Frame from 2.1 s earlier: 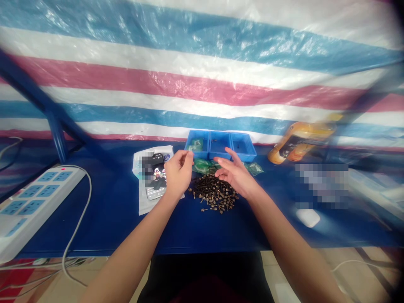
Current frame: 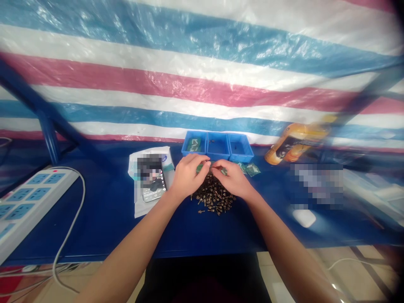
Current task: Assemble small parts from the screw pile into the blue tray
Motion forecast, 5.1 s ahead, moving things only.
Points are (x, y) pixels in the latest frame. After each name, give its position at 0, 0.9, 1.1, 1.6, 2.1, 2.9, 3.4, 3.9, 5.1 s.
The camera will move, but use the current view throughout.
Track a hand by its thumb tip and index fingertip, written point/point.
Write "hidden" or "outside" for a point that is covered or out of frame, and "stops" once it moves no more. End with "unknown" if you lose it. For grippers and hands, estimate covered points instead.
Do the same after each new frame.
small dark screw: (211, 166) (212, 167) (212, 166) (211, 165) (224, 162) hidden hidden hidden hidden
small dark screw: hidden hidden hidden hidden hidden hidden hidden (210, 179) (211, 166)
left hand: (208, 164)/(210, 162) (210, 167)/(207, 176) (210, 166)/(207, 175) (209, 164)/(206, 174) (211, 164)/(211, 172) (204, 159)/(206, 168) (205, 160)/(206, 169) (206, 162)/(204, 172) (211, 165)/(211, 174)
right hand: (212, 170)/(210, 172) (212, 169)/(213, 170) (213, 169)/(210, 168) (215, 166)/(212, 165) (225, 154)/(227, 170) (222, 171)/(218, 172) (211, 183)/(208, 178) (212, 180)/(211, 183) (213, 171)/(213, 169)

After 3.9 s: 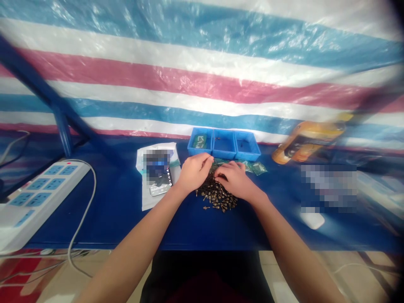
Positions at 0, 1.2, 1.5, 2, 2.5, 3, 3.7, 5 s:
small green plastic bag: hidden hidden hidden hidden hidden (229, 166) (224, 162) (219, 155)
small dark screw: (215, 176) (218, 163) (217, 162) (236, 161) hidden hidden hidden hidden
right hand: (218, 177)/(217, 180) (219, 168)/(219, 166) (221, 166)/(218, 165) (242, 148)/(248, 162) (249, 145)/(249, 151) (228, 167)/(225, 164) (232, 159)/(227, 157) (223, 161)/(220, 160)

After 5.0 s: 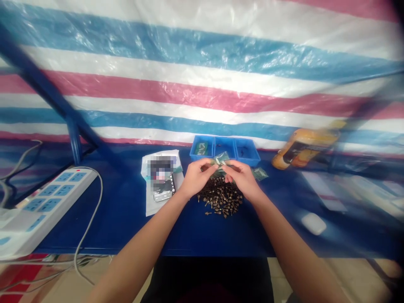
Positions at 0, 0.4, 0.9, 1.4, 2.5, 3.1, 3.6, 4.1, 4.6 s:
small green plastic bag: (220, 161) (220, 167) (214, 157) (202, 146) stops
small green plastic bag: hidden hidden hidden (233, 173) (222, 166) (221, 177) (230, 173) stops
left hand: (218, 166)/(216, 169) (213, 164)/(219, 165) (185, 149)/(195, 156) (198, 155)/(201, 160) (221, 171)/(220, 170) (207, 158)/(211, 169) (197, 156)/(199, 158) (191, 172)/(197, 166) (192, 155)/(195, 148)
right hand: (224, 167)/(221, 165) (227, 164)/(225, 158) (226, 163)/(223, 160) (236, 171)/(232, 167) (229, 161)/(226, 161) (224, 178)/(224, 179) (240, 161)/(237, 160) (238, 163)/(234, 162) (238, 163)/(234, 162)

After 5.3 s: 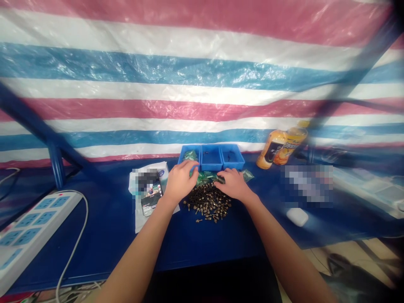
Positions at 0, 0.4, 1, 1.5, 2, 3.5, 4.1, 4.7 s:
small green plastic bag: (218, 178) (220, 167) (209, 172) (208, 174) (208, 172) (194, 160) (192, 158) (191, 156)
small dark screw: hidden hidden hidden hidden hidden hidden (217, 180) (210, 174)
left hand: (197, 169)/(200, 165) (204, 165)/(211, 163) (205, 175)/(204, 180) (207, 178)/(206, 180) (206, 177)/(206, 177) (193, 161)/(189, 163) (200, 164)/(199, 158) (207, 177)/(210, 175)
right hand: (215, 182)/(218, 178) (225, 164)/(221, 168) (208, 181)/(206, 173) (206, 181)/(206, 177) (208, 179)/(208, 180) unknown

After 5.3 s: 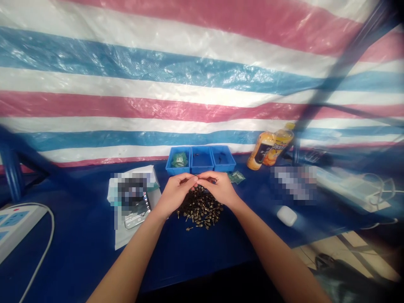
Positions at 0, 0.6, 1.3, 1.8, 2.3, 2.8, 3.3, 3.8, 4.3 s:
small dark screw: (197, 178) (205, 175) hidden hidden hidden hidden hidden hidden hidden
small dark screw: hidden hidden hidden hidden (205, 184) (202, 183) (197, 179) (197, 179) (205, 174)
left hand: (198, 178)/(198, 185) (188, 170)/(193, 175) (194, 178)/(193, 180) (194, 179)/(195, 181) (198, 183)/(199, 185) (199, 184)/(200, 185) (197, 178)/(198, 187) (198, 175)/(197, 188) (195, 177)/(193, 184)
right hand: (198, 181)/(196, 179) (204, 173)/(206, 184) (207, 182)/(207, 183) (209, 187)/(207, 189) (208, 186)/(206, 188) (204, 186)/(204, 188) (198, 185)/(197, 182) (200, 182)/(198, 182) (206, 171)/(206, 170)

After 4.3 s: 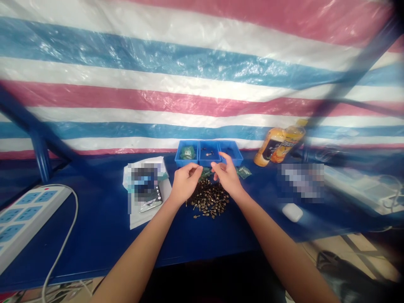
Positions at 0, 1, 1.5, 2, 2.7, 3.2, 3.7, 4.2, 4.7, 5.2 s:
small green plastic bag: hidden (223, 171) (223, 170) (206, 166) (209, 173) (217, 174) (217, 174) (217, 174) (216, 174) (214, 166)
left hand: (203, 168)/(201, 175) (203, 174)/(205, 173) (202, 173)/(203, 173) (206, 171)/(204, 171) (178, 162)/(185, 170) (177, 165)/(182, 160) (173, 180)/(174, 177) (179, 157)/(176, 160) (193, 163)/(191, 156) (204, 171)/(202, 174)
right hand: (213, 164)/(213, 163) (226, 172)/(226, 173) (231, 169)/(229, 164) (210, 167)/(211, 161) (210, 175)/(214, 176) (220, 161)/(217, 160) (229, 159)/(223, 162) (230, 160)/(232, 169) (219, 174)/(227, 174) (220, 165)/(222, 163)

